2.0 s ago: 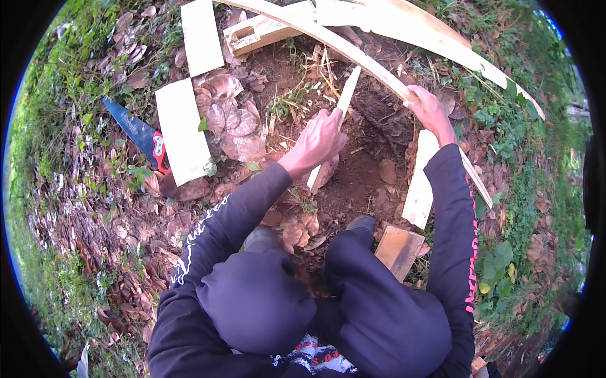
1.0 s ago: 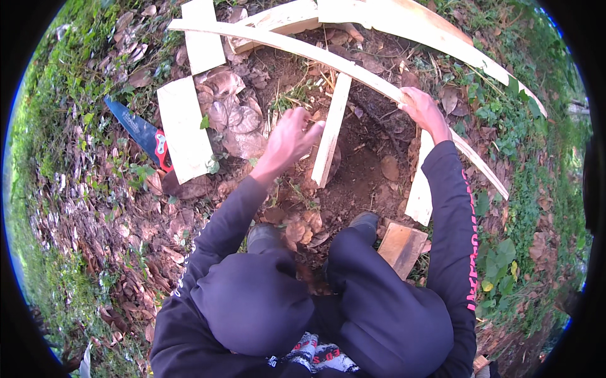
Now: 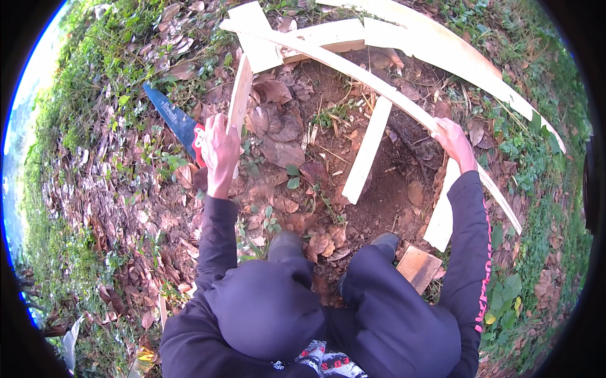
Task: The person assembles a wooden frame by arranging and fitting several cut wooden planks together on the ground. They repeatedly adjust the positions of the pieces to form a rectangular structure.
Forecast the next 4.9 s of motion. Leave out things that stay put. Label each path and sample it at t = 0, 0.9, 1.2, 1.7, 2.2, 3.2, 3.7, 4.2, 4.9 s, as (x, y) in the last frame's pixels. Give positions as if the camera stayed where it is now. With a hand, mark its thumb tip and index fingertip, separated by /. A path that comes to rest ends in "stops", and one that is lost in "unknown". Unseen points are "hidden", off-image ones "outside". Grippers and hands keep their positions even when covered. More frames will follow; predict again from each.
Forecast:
long thin wooden strip: (379, 86) (377, 85) (372, 84) (380, 91) (381, 91) (381, 91) (377, 86) (374, 96) (385, 102)
short wide wooden plank: (238, 109) (256, 93) (256, 96) (261, 98) (260, 98) (261, 97) (266, 97) (264, 100) (268, 106)
left hand: (232, 126)/(226, 122) (246, 101)/(239, 98) (245, 103)/(238, 99) (254, 104)/(245, 97) (255, 105)/(241, 95) (253, 109)/(244, 97) (257, 109)/(251, 98) (260, 105)/(250, 98) (269, 100)/(255, 82)
right hand: (434, 134)/(435, 120) (434, 133)/(435, 118) (432, 132)/(433, 117) (435, 134)/(436, 119) (432, 133)/(435, 116) (431, 130)/(432, 114) (431, 130)/(432, 113) (424, 131)/(424, 113) (434, 147)/(431, 129)

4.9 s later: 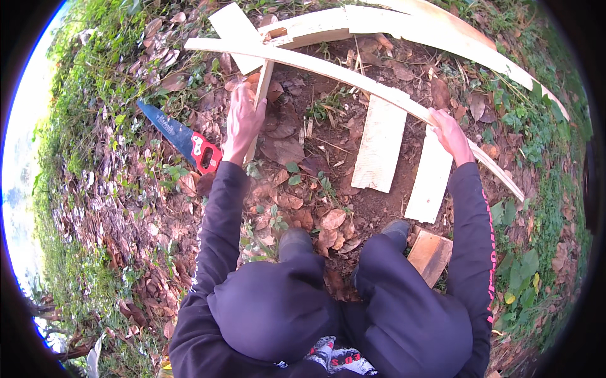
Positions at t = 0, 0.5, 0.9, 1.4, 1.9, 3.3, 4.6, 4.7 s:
long thin wooden strip: (365, 84) (364, 108) (388, 86) stops
short wide wooden plank: (259, 106) (284, 114) (283, 112) (260, 101) (263, 100) (254, 104) (260, 109) (251, 107)
short pale wooden plank: (432, 176) (432, 176) (435, 173) (452, 179) (455, 181) (455, 179) (462, 182) (457, 177)
left hand: (262, 100)/(245, 83) (286, 91)/(274, 69) (304, 121)/(286, 95) (263, 96)/(261, 82) (261, 92)/(249, 59) (258, 77)/(263, 48) (254, 79)/(260, 55) (249, 79)/(255, 53)
right hand: (435, 128)/(431, 110) (431, 136)/(433, 123) (418, 184)/(443, 174) (451, 182)/(453, 177) (456, 184)/(456, 180) (461, 187)/(463, 181) (473, 164)/(490, 147) (472, 164)/(486, 144)

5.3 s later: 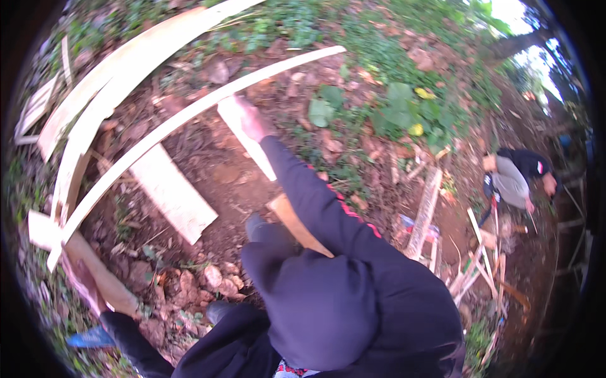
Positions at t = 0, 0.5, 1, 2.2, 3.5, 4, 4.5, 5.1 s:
short pale wooden plank: (244, 139) (251, 124) (202, 164) (189, 176) (173, 195) (184, 185) (196, 176) (203, 173)
left hand: (78, 260)/(64, 247) (78, 256)/(64, 246) (78, 258)/(62, 240) (75, 269)/(53, 257) stops
right hand: (243, 116)/(236, 97) (235, 121)/(232, 96) (248, 108)/(240, 86) (246, 110)/(236, 87) (265, 149)/(262, 119) (266, 147)/(265, 122) (265, 150)/(266, 132) (266, 149)/(269, 133)

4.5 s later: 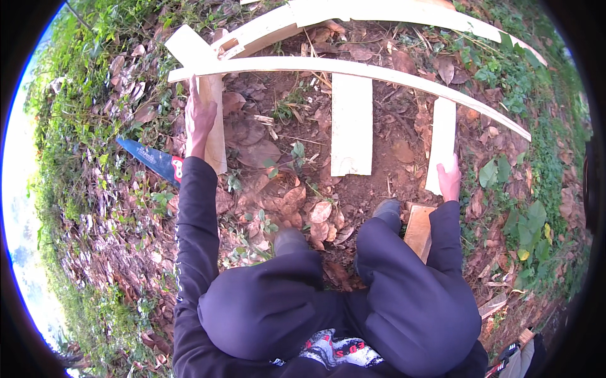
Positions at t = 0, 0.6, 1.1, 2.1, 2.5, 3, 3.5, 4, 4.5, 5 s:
long thin wooden strip: (353, 69) (353, 69) (353, 69) (347, 67) (345, 67) (343, 68) (349, 90) (333, 130) (327, 125) (332, 132)
short wide wooden plank: (213, 122) (213, 121) (215, 121) (216, 121) (216, 123) (217, 123) (220, 124) (219, 125) (220, 135) (219, 127)
short pale wooden plank: (442, 146) (446, 148) (442, 148) (435, 144) (417, 128) (417, 128) (417, 128) (417, 128) (417, 128) (414, 136)
left hand: (211, 101)/(191, 74) (214, 100)/(193, 73) (215, 101)/(193, 73) (217, 72)/(201, 63) (216, 74)/(199, 64) (215, 76)/(196, 66) (218, 75)/(200, 65) (217, 78)/(204, 65) (224, 75)/(203, 65) (223, 75)/(201, 63)
right hand: (441, 165)/(451, 153) (442, 165)/(452, 155) (441, 165)/(453, 153) (443, 164)/(454, 156) (471, 138)/(483, 119) (463, 110)/(463, 92) (487, 159)/(488, 140) (437, 214)/(443, 200) (443, 200)/(446, 186) (405, 142)/(431, 130)

